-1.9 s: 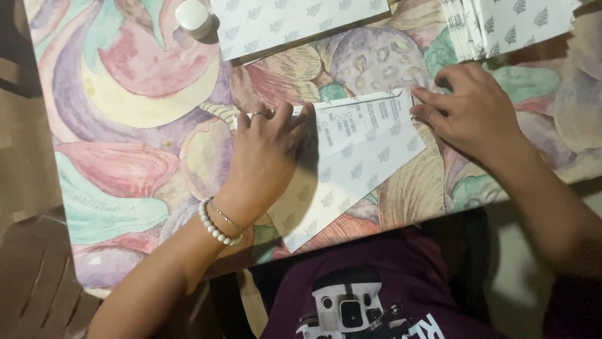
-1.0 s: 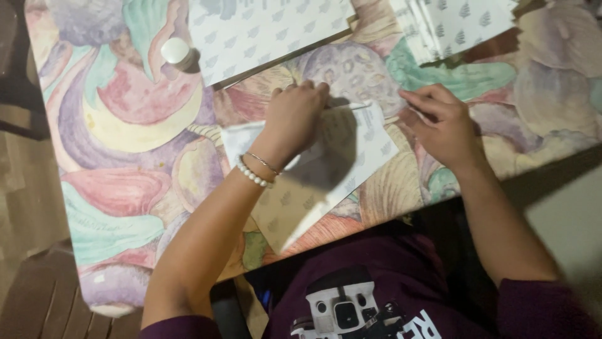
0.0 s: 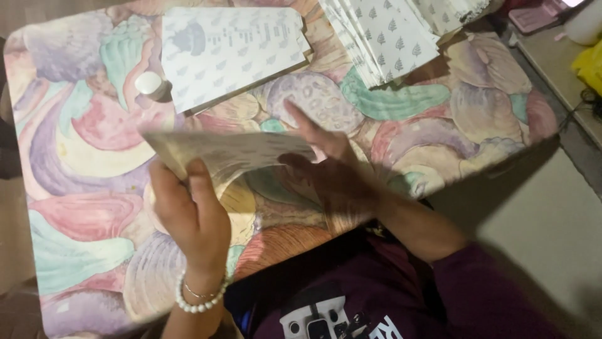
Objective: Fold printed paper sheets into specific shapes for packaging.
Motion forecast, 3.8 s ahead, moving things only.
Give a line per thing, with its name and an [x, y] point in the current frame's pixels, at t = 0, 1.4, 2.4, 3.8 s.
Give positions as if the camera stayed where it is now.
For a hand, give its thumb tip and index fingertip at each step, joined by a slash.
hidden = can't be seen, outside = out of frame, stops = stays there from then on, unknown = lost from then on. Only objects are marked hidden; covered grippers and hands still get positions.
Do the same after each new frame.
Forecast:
white leaf-printed paper sheet: [235, 155] [292, 164] [294, 130] [294, 145]
left hand: [189, 164]/[193, 172] [217, 171]/[220, 164] [207, 167]/[211, 159] [240, 207]/[246, 198]
right hand: [281, 160]/[287, 105] [298, 136]/[276, 147] [333, 116]/[331, 79] [278, 203]/[272, 196]

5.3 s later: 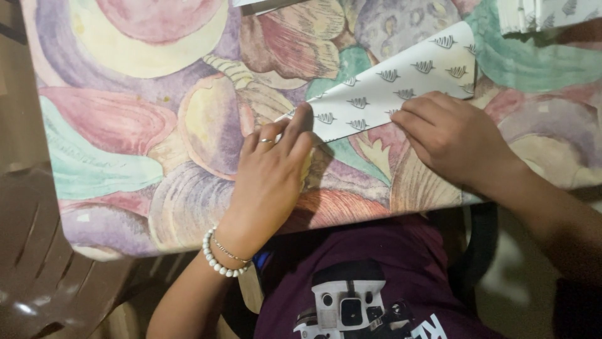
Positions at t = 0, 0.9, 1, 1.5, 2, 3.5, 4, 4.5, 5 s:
left hand: [307, 151]/[305, 147] [277, 163]/[334, 124] [290, 159]/[335, 127] [308, 153]/[329, 130] [295, 152]/[318, 138] [313, 152]/[346, 144] [324, 150]/[340, 140] [326, 160]/[347, 144] [330, 148]/[354, 138]
right hand: [403, 128]/[395, 117] [421, 36]/[431, 35] [402, 57]/[421, 22] [426, 112]/[413, 105] [433, 112]/[424, 104] [434, 122]/[419, 116] [372, 125]/[361, 83] [429, 78]/[448, 37] [439, 119]/[426, 113]

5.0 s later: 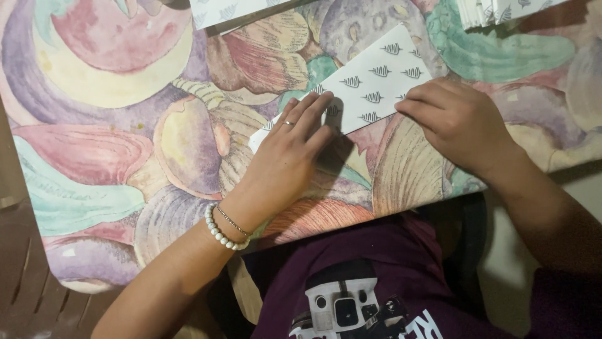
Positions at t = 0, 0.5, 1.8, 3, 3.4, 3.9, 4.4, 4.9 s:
white leaf-printed paper sheet: [357, 91] [360, 91] [362, 92] [353, 120] outside outside stops
left hand: [306, 149]/[329, 137] [305, 146]/[334, 124] [318, 162]/[331, 116] [281, 179]/[272, 143] [279, 190]/[277, 143] outside outside outside/[260, 11]
right hand: [413, 110]/[399, 105] [409, 115]/[406, 106] [406, 47]/[412, 40] [352, 85]/[358, 84] outside outside outside outside

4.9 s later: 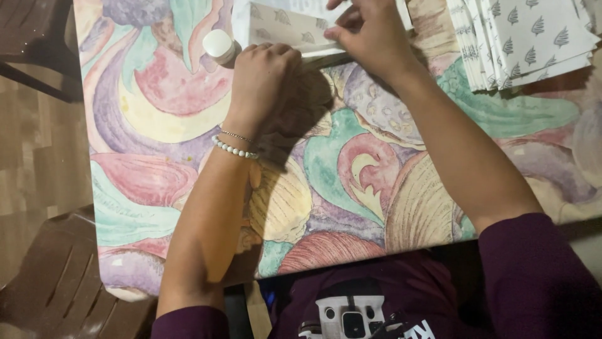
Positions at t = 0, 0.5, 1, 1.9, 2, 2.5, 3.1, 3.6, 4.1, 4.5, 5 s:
white leaf-printed paper sheet: [301, 26] [305, 23] [311, 18] [314, 13] [306, 8] [335, 6] [321, 132] [315, 107] [320, 84] [317, 89] [312, 77]
white leaf-printed paper sheet: hidden hidden hidden hidden hidden hidden hidden [321, 97] [316, 74] [316, 81] hidden
left hand: [292, 56]/[289, 74] [279, 51]/[294, 39] [302, 46]/[295, 65] [301, 20]/[296, 18] [301, 41]/[294, 49] [304, 64]/[302, 59] [231, 64]/[284, 69] [264, 116]/[263, 105] [239, 108]/[239, 101] [224, 104]/[229, 90] [223, 114]/[231, 111]
right hand: [325, 35]/[329, 11] [317, 53]/[317, 49] [328, 16]/[329, 6] [332, 25]/outside [333, 19]/outside [397, 36]/[411, 17] [351, 175]/[324, 171] [398, 93]/outside [404, 75]/[458, 14] [388, 93]/[461, 16] [393, 93]/[440, 31]

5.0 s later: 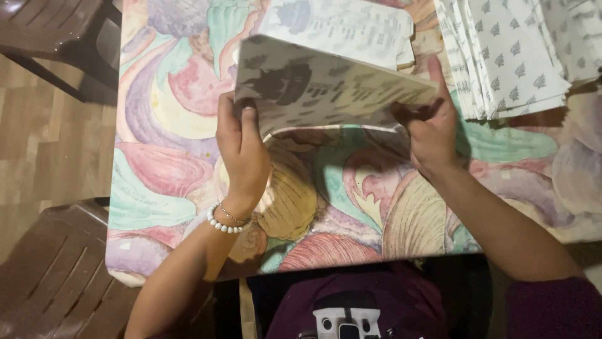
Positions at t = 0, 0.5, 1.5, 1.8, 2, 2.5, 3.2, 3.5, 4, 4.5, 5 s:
white leaf-printed paper sheet: [325, 87] [326, 92] [332, 91] [336, 89] [338, 91] [333, 91] [332, 123] [350, 186] [344, 186] [342, 192] [343, 194]
left hand: [247, 108]/[254, 106] [251, 109]/[257, 102] [242, 105]/[249, 96] [252, 113]/[264, 106] [260, 113]/[269, 103] [260, 114]/[266, 105] [273, 144]/[254, 125] [282, 134]/[271, 111] [287, 129]/[290, 134] [286, 143]/[284, 147] [286, 144]/[289, 151]
right hand: [393, 109]/[435, 60] [389, 114]/[417, 64] [377, 107]/[388, 105] [382, 105]/[390, 98] [376, 111]/[387, 95] [397, 80]/[407, 62] [363, 69]/[365, 73] [340, 128]/[337, 132] [334, 129]/[334, 126] [345, 142]/[338, 139] [345, 147]/[325, 143]

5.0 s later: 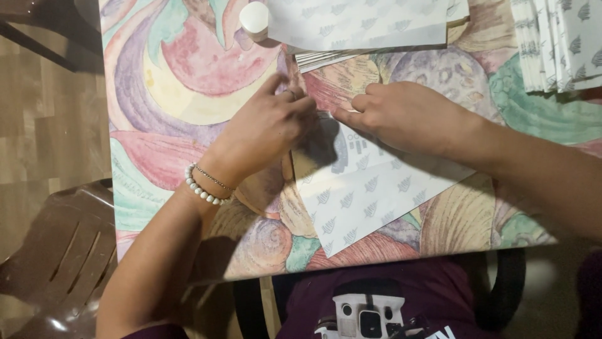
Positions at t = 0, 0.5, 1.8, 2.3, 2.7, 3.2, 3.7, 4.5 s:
left hand: [302, 120]/[305, 128] [300, 131]/[327, 107] [324, 147]/[335, 117] [323, 141]/[340, 125] [325, 143]/[342, 119] [331, 140]/[357, 107] [323, 150]/[351, 130] [357, 147]/[365, 133]
right hand: [371, 122]/[347, 117] [361, 127]/[355, 124] [427, 121]/[370, 99] [421, 121]/[374, 102] [443, 117]/[402, 103] [463, 119]/[432, 104] [456, 116]/[415, 106] [455, 123]/[404, 103]

